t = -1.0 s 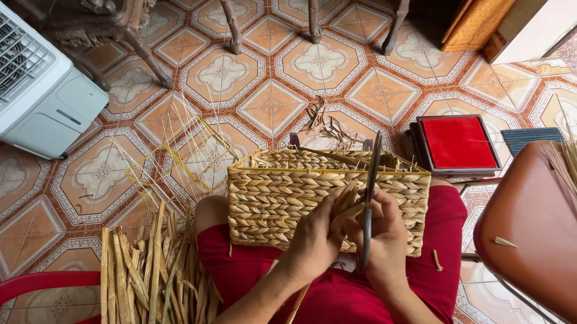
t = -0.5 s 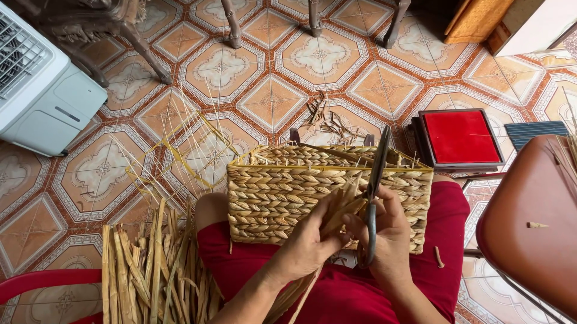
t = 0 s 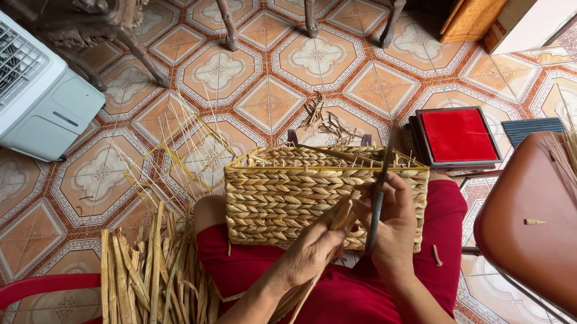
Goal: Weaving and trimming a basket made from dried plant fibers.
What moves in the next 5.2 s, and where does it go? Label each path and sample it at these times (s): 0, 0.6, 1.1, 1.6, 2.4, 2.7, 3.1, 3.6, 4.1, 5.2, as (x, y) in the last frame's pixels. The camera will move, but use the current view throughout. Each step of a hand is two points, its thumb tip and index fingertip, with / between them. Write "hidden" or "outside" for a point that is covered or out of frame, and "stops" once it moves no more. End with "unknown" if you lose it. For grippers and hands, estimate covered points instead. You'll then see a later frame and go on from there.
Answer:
large dark metal scissors: (379, 193) (397, 178) (376, 184) (393, 189) (348, 224) (349, 222) (423, 203) (423, 212) (419, 219) (421, 217)
small bunch of dried fiber strips: (323, 241) (316, 237) (320, 240) (313, 234) (323, 235) (322, 235) (282, 234) (274, 246) (274, 247) (287, 235)
left hand: (340, 230)/(349, 201) (333, 215)/(336, 214) (346, 220)/(345, 220) (332, 216)/(330, 219) (335, 208)/(338, 211) (336, 209)/(337, 212) (314, 218)/(315, 216) (315, 234)/(312, 233) (314, 237)/(311, 235) (329, 224)/(327, 221)
right hand: (358, 203)/(380, 174) (370, 196)/(386, 173) (357, 202)/(371, 176) (374, 199)/(384, 184) (336, 235)/(337, 219) (341, 237)/(341, 220) (418, 234)/(404, 185) (437, 248)/(398, 199) (434, 255)/(396, 205) (433, 250)/(402, 209)

